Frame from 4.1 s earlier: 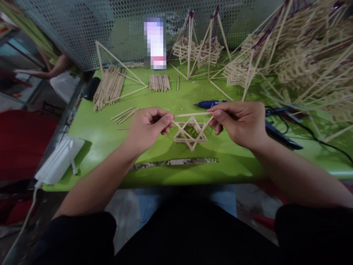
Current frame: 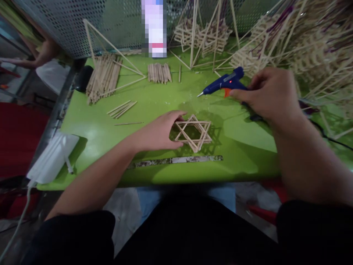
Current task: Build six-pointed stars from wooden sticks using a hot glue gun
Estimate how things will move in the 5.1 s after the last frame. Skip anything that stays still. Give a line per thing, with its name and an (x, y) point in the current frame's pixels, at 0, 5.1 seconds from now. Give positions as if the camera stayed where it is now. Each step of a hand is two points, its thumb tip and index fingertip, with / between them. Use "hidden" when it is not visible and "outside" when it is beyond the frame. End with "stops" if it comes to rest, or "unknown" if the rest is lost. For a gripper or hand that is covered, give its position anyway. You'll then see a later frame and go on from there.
left hand: (185, 146)/(187, 114) (184, 146)/(199, 128)

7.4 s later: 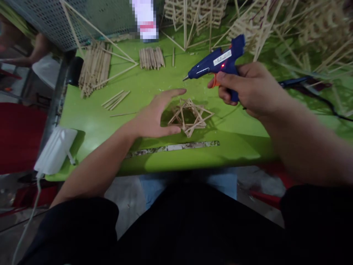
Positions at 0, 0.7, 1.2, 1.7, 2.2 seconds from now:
blue hot glue gun: (219, 63) (223, 61) (221, 64) (226, 59) (225, 60)
left hand: (179, 132)/(184, 92) (182, 126)/(179, 117) (175, 114)/(176, 117) (176, 115)/(180, 116) (176, 114)/(180, 119)
right hand: (209, 77)/(217, 88) (215, 75)/(216, 88) (214, 79)/(225, 94) (217, 71)/(224, 92) (218, 74)/(226, 94)

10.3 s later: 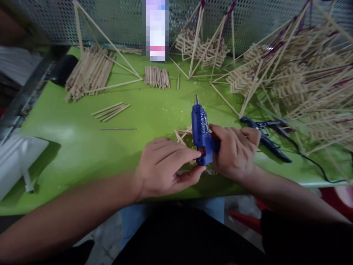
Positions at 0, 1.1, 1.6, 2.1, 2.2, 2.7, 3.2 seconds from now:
blue hot glue gun: (202, 135) (239, 118) (239, 121) (238, 121) (238, 120) stops
left hand: (209, 176)/(208, 161) (176, 165)/(181, 114) (175, 160)/(182, 119) (178, 158)/(182, 119) stops
right hand: (205, 143)/(206, 126) (235, 123)/(232, 134) (236, 128)/(237, 137) (234, 130)/(237, 138) (233, 128)/(237, 138) (231, 126)/(232, 135) (234, 122)/(230, 135)

